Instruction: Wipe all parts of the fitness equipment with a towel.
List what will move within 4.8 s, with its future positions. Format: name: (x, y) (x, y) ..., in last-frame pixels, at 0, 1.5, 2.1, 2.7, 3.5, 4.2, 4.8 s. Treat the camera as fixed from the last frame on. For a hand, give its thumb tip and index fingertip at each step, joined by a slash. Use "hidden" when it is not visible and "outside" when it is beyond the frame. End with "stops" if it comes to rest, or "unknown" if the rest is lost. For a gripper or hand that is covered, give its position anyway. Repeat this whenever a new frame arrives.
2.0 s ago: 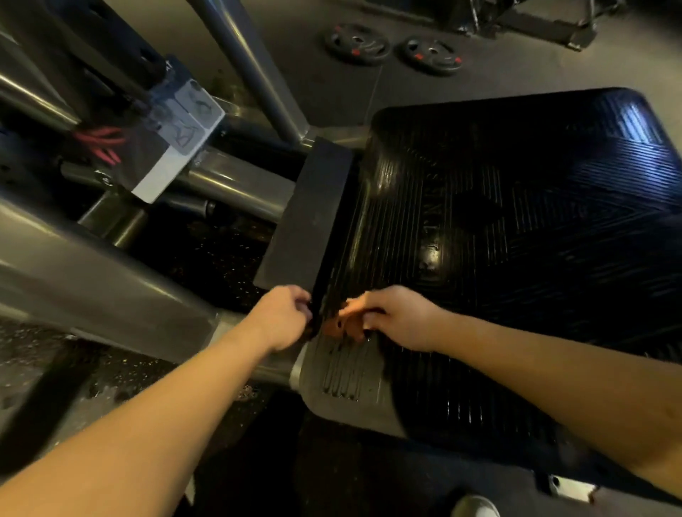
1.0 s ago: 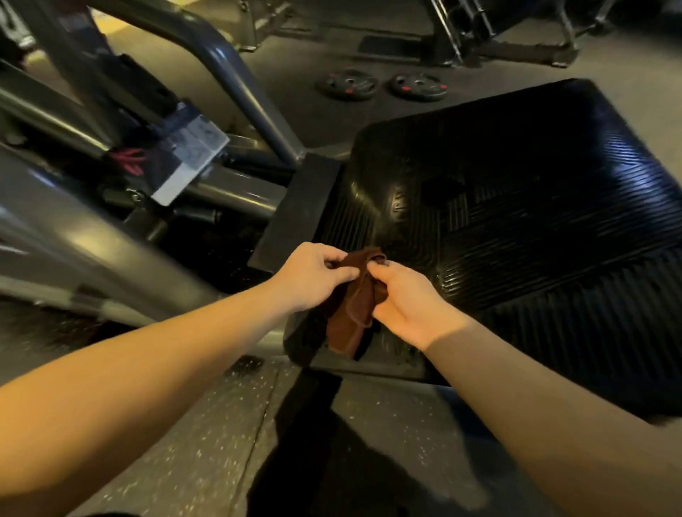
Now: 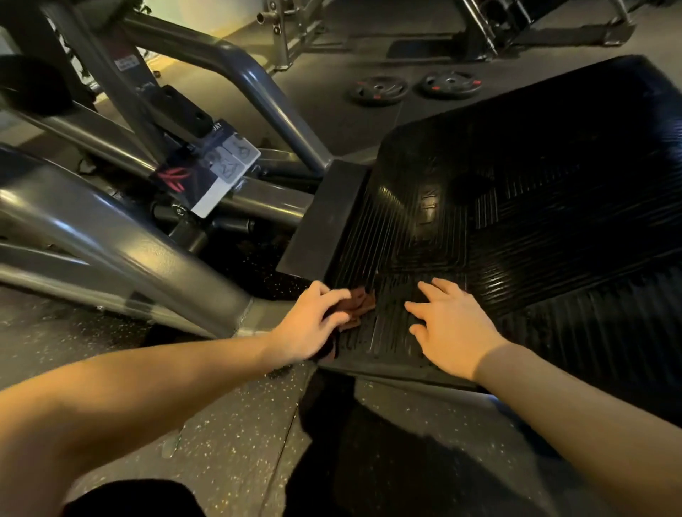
small brown towel: (352, 309) (409, 291) (426, 264) (445, 295) (456, 290) (470, 379) (495, 301)
left hand: (343, 318)/(348, 298) (400, 299)/(403, 283) (423, 259)/(420, 249) (443, 290)/(446, 282) (457, 280)/(462, 276) (481, 356)/(502, 345) (421, 337)/(408, 294)
right hand: (410, 320)/(404, 294) (465, 336)/(456, 306) (501, 332)/(494, 301) (525, 333)/(515, 299) (521, 335)/(512, 300) (544, 333)/(518, 303) (517, 303)/(476, 280)

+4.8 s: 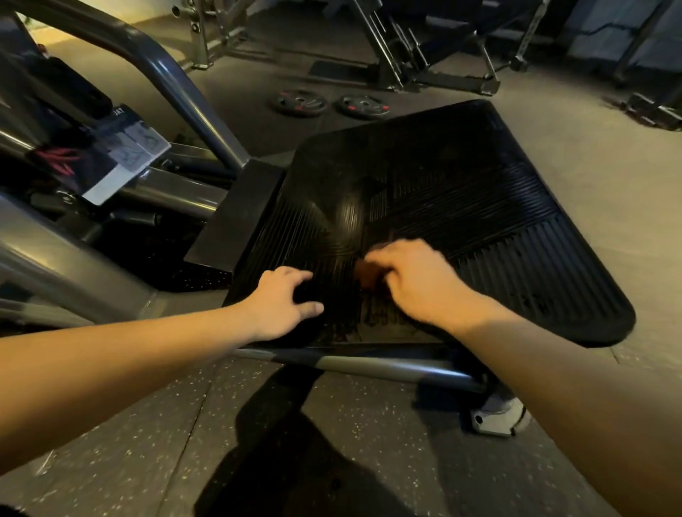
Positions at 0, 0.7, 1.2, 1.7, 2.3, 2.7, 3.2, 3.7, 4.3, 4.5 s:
small brown towel: (373, 272) (408, 286) (391, 281) (440, 253) (483, 244) (532, 325) (543, 263) (536, 213) (665, 375) outside
left hand: (318, 308)/(310, 274) (332, 307)/(337, 275) (336, 307)/(338, 275) (388, 303)/(388, 271) (426, 294)/(422, 262) (470, 296)/(461, 262) (494, 290)/(485, 255) (501, 285)/(493, 251) (576, 331)/(547, 301) outside
right hand: (388, 272)/(360, 255) (411, 289)/(391, 275) (403, 281)/(376, 268) (460, 259)/(432, 253) (504, 254)/(473, 255) (572, 343)/(531, 344) (573, 282)/(536, 273) (564, 219)/(529, 213) outside/(648, 362) outside

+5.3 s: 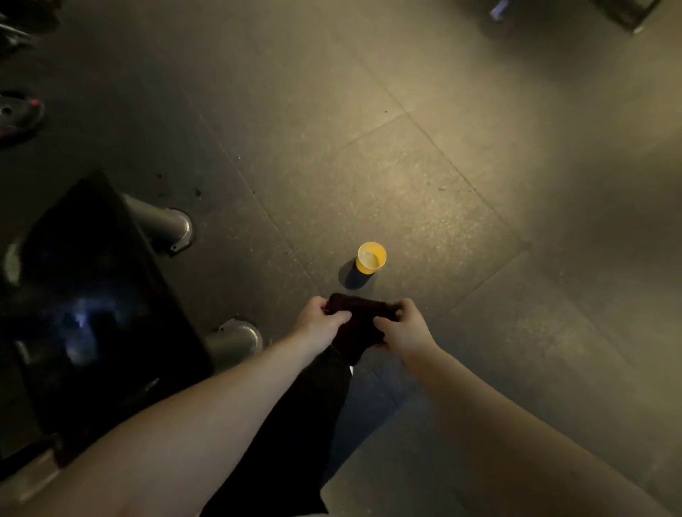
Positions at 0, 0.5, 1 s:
small brown towel: (359, 322) (377, 228) (386, 228)
left hand: (349, 313)/(338, 306) (376, 228)/(357, 220) (384, 230)/(369, 232)
right hand: (378, 320)/(382, 307) (396, 224)/(391, 220) (400, 227)/(391, 224)

